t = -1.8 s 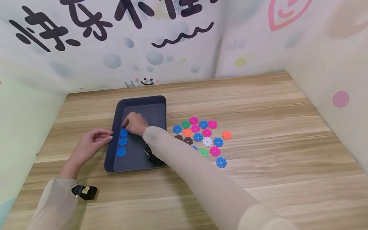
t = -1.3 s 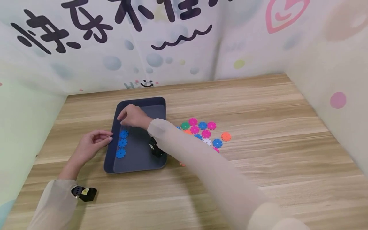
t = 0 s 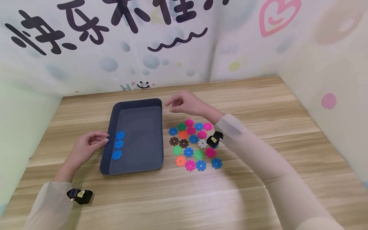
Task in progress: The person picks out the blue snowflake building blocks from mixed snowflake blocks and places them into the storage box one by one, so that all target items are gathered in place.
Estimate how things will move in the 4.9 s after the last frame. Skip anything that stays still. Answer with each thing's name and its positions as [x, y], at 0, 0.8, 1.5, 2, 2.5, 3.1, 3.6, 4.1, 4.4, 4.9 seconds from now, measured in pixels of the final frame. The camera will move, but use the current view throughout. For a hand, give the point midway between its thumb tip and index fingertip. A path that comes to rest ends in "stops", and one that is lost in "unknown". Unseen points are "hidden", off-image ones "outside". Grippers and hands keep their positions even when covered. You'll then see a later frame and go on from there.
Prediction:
blue snowflake block: [199, 127] [199, 127] [199, 127] [199, 126] [199, 125] [199, 124] [198, 122] [196, 121] [191, 120] [173, 119]
right hand: [167, 108] [199, 122] [198, 125] [198, 126] [199, 125] [199, 124] [198, 122] [196, 118] [191, 117] [173, 116]

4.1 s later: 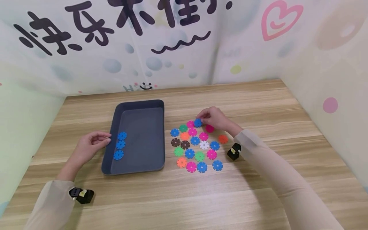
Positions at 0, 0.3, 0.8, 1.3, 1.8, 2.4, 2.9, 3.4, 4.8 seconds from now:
blue snowflake block: [198, 123] [193, 121] [175, 120] [158, 121] [145, 121] [138, 120] [132, 122] [129, 121] [125, 126]
right hand: [198, 120] [193, 118] [175, 117] [157, 117] [145, 117] [138, 116] [133, 117] [129, 117] [127, 121]

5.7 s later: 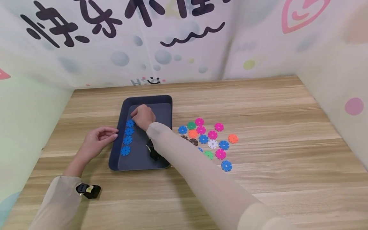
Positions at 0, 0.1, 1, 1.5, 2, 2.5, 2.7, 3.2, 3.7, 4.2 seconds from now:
right hand: [131, 116] [131, 116] [135, 101] [160, 105] [179, 114] [182, 123] [181, 126] [180, 130] stops

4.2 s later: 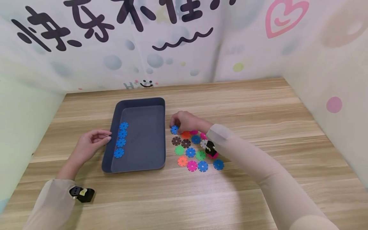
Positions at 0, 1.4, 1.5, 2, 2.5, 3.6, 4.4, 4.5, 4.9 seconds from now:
blue snowflake block: [175, 130] [170, 126] [169, 124] [164, 124] [161, 121] [139, 118] [129, 115] [129, 115] [130, 118]
right hand: [173, 130] [169, 122] [169, 121] [163, 120] [158, 117] [136, 113] [130, 110] [131, 110] [132, 113]

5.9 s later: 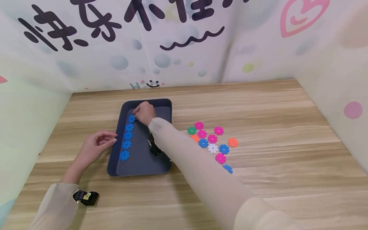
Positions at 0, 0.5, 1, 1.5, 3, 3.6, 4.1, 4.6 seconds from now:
right hand: [134, 114] [133, 113] [127, 106] [144, 105] [225, 145] [224, 148] stops

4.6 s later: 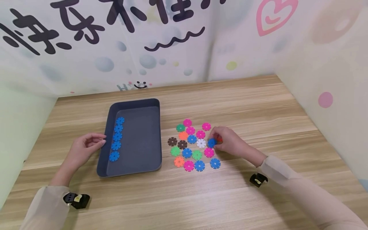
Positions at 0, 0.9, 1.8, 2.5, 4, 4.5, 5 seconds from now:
blue snowflake block: [212, 142] [211, 142] [177, 136] [147, 146] [128, 154] stops
right hand: [210, 145] [210, 140] [176, 133] [143, 142] [126, 148] stops

